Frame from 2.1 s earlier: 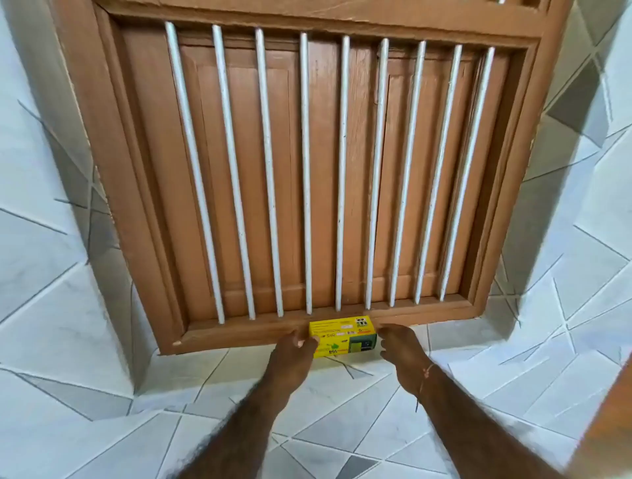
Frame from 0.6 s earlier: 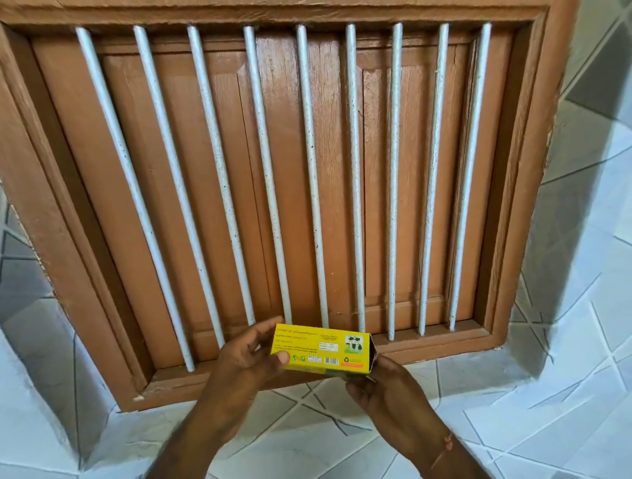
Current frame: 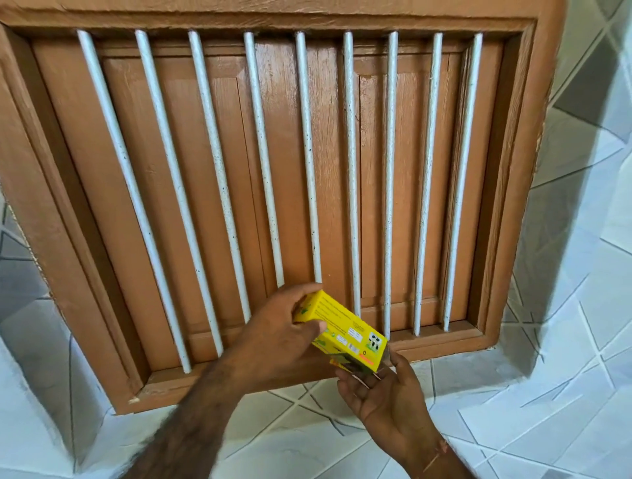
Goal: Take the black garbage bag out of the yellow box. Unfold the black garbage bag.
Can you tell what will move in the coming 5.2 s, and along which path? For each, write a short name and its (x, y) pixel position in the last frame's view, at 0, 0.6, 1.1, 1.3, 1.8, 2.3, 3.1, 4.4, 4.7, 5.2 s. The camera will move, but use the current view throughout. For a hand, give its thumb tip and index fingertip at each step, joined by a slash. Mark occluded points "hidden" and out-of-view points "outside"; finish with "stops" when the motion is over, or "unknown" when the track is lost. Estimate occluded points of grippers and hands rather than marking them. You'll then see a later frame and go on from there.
yellow cardboard box: (342, 331) (320, 328) (271, 391) stops
roll of black garbage bags: hidden hidden (386, 359) (376, 368) (322, 372) (335, 427) outside outside outside outside
left hand: (325, 321)/(328, 286) (302, 317)/(305, 280) (252, 401)/(246, 386) (241, 391)/(233, 378) (327, 385)/(329, 376) (316, 414)/(319, 419) outside outside outside outside
right hand: (381, 351)/(354, 353) (340, 376)/(340, 359) (395, 357)/(402, 340) (385, 368)/(392, 350) (331, 377)/(331, 370) (337, 409)/(330, 414) outside outside outside outside

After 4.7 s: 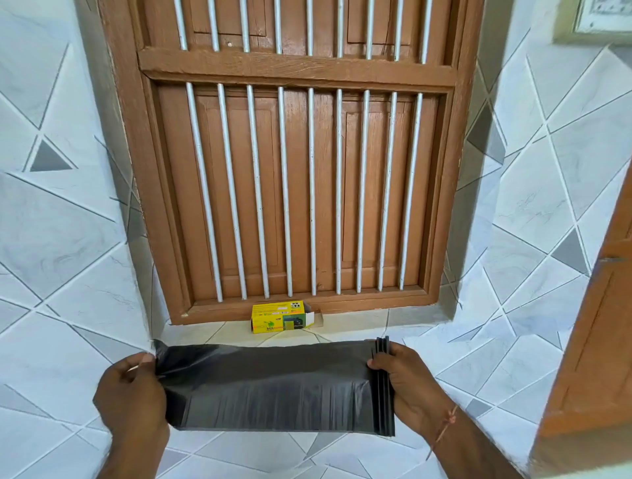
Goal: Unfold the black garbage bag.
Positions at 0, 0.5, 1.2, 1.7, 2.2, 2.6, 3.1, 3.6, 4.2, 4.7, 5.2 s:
roll of black garbage bags: (384, 387) (379, 389) (396, 403) (359, 407) (375, 421) (375, 416) (397, 396) (397, 388) (389, 366) (368, 368) (398, 370)
black garbage bag: (267, 388) (255, 386) (248, 394) (274, 450) (294, 472) (279, 426) (260, 399) (259, 399) (263, 425) (290, 432) (323, 437)
left hand: (150, 354)/(150, 350) (132, 353)/(135, 347) (106, 359)/(112, 353) (324, 386)/(305, 346) (328, 387)/(324, 381) (284, 378)/(287, 383) (240, 354)/(241, 364) (229, 357)/(232, 368) (243, 369)/(251, 369) (328, 379)/(322, 343) (349, 368)/(345, 348)
right hand: (368, 365)/(358, 354) (358, 358)/(356, 349) (383, 366)/(379, 354) (340, 348)/(325, 352) (342, 372)/(344, 365) (352, 393)/(351, 368) (382, 387)/(375, 362) (386, 381)/(376, 359) (355, 346)/(365, 355) (334, 344)/(337, 351) (365, 339)/(367, 351)

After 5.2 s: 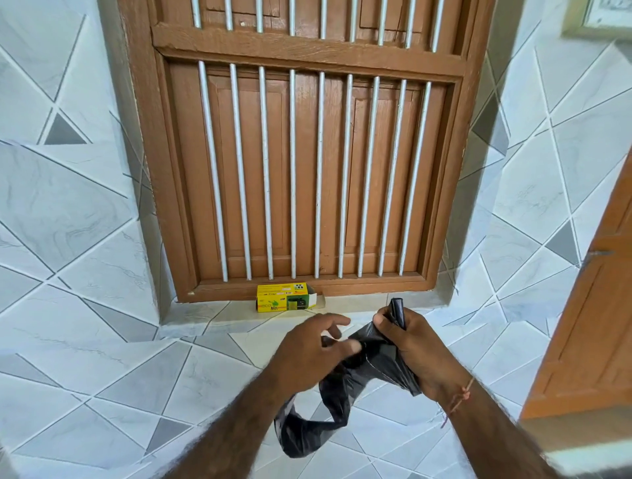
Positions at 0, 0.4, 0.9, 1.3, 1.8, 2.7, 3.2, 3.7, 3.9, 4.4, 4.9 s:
yellow cardboard box: (283, 297) (283, 297) (283, 297) (283, 297) (283, 297) (283, 297) (287, 297) (278, 302) (298, 298) (288, 290) (290, 285)
roll of black garbage bags: (402, 342) (414, 340) (379, 336) (360, 331) (341, 309) (353, 268) (345, 281) (345, 263) (327, 255) (301, 265) (308, 261)
black garbage bag: (331, 400) (330, 398) (310, 382) (277, 386) (272, 345) (261, 300) (256, 323) (246, 307) (276, 323) (272, 313) (274, 311)
left hand: (356, 340)/(351, 323) (349, 337)/(352, 347) (324, 324)/(325, 335) (285, 325)/(286, 334) (286, 299)/(284, 299) (265, 265)/(263, 271) (277, 293)/(276, 285) (297, 293)/(309, 284) (305, 294)/(310, 270) (298, 279)/(293, 256) (301, 279)/(297, 257)
right hand: (371, 314)/(374, 324) (380, 314)/(381, 319) (347, 316)/(350, 320) (339, 304)/(340, 313) (312, 304)/(319, 300) (347, 252)/(350, 252) (357, 269)/(348, 265) (354, 259)/(347, 250) (335, 248)/(329, 246) (316, 259)/(307, 252) (304, 271)/(312, 260)

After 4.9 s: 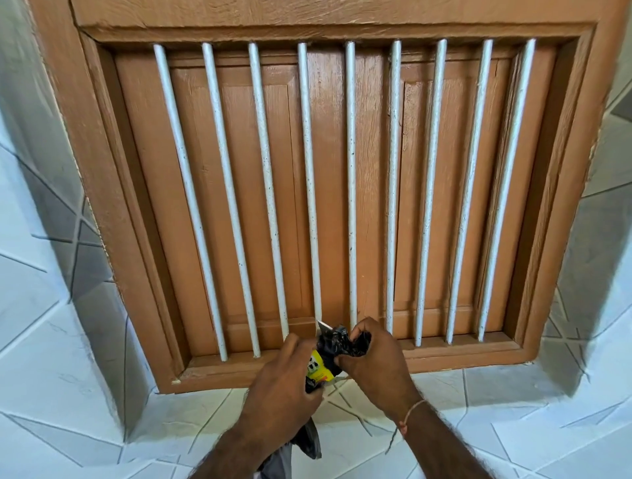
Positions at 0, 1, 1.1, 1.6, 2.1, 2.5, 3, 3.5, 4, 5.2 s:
yellow cardboard box: (316, 368) (313, 364) (314, 364) (312, 363) (314, 356) (317, 356) (321, 357) (337, 381) (340, 389) (340, 389)
black garbage bag: (289, 447) (286, 442) (284, 443) (282, 439) (284, 441) (285, 440) (285, 444) (262, 441) (252, 420) outside
left hand: (331, 379)/(324, 338) (324, 380)/(326, 323) (323, 380)/(329, 333) (318, 376)/(326, 339) (324, 374)/(324, 320) (332, 373)/(324, 315) (335, 372)/(328, 314) (305, 356)/(299, 321) (248, 318)/(253, 314) unknown
right hand: (336, 360)/(349, 343) (338, 347)/(333, 339) (346, 356)/(350, 323) (342, 341)/(337, 336) (324, 348)/(327, 340) (334, 349)/(331, 353) (330, 355)/(326, 344) (366, 365)/(370, 367) (279, 385)/(298, 357) outside

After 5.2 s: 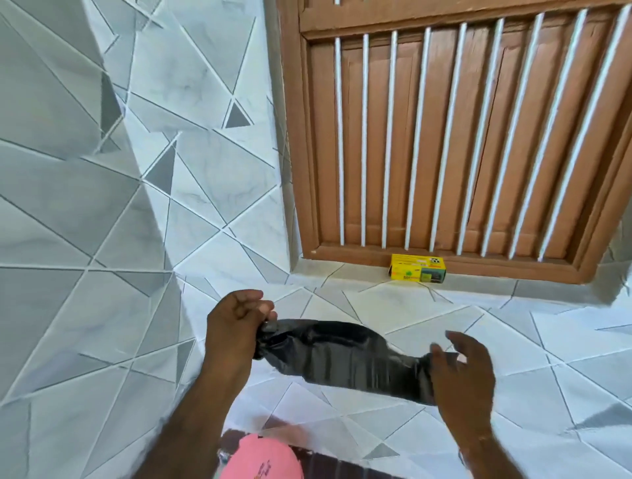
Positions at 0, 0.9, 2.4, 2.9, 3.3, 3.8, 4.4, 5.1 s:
black garbage bag: (341, 359) outside outside outside outside outside outside outside
left hand: (265, 310)/(263, 296) outside/(163, 455) (148, 420)/(131, 461) (88, 449)/(83, 450) outside outside outside outside
right hand: (431, 347)/(445, 338) (201, 467)/outside outside outside outside outside outside/(284, 456) outside/(285, 476)

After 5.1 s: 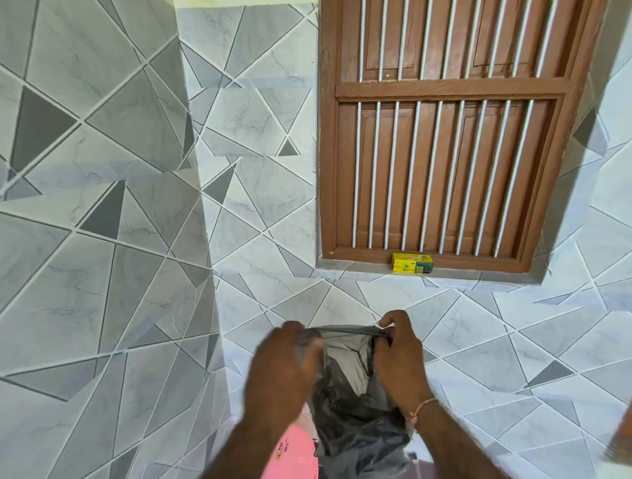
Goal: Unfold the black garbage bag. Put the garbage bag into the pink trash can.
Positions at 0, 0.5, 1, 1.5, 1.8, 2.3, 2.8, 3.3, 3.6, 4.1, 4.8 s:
black garbage bag: (355, 405) (355, 382) (335, 412) (358, 405) (340, 395) (355, 392) (353, 381) (344, 301) (342, 376) (335, 327) (326, 441)
left hand: (310, 342)/(308, 334) (279, 350)/(296, 337) (283, 336)/(307, 340) (282, 360)/(282, 352) (281, 353)/(280, 319) (252, 370)/(257, 359) (262, 379)/(263, 368) (269, 341)/(273, 311) (255, 379)/(255, 354) (280, 396)/(279, 357) (245, 432)/(233, 404)
right hand: (384, 340)/(379, 325) (456, 382)/(454, 359) (369, 341)/(358, 341) (409, 352)/(399, 349) (399, 351)/(385, 326) (445, 366)/(438, 346) (444, 378)/(447, 366) (427, 345)/(425, 334) (412, 372)/(423, 347) (412, 358)/(402, 339) (365, 385)/(369, 371)

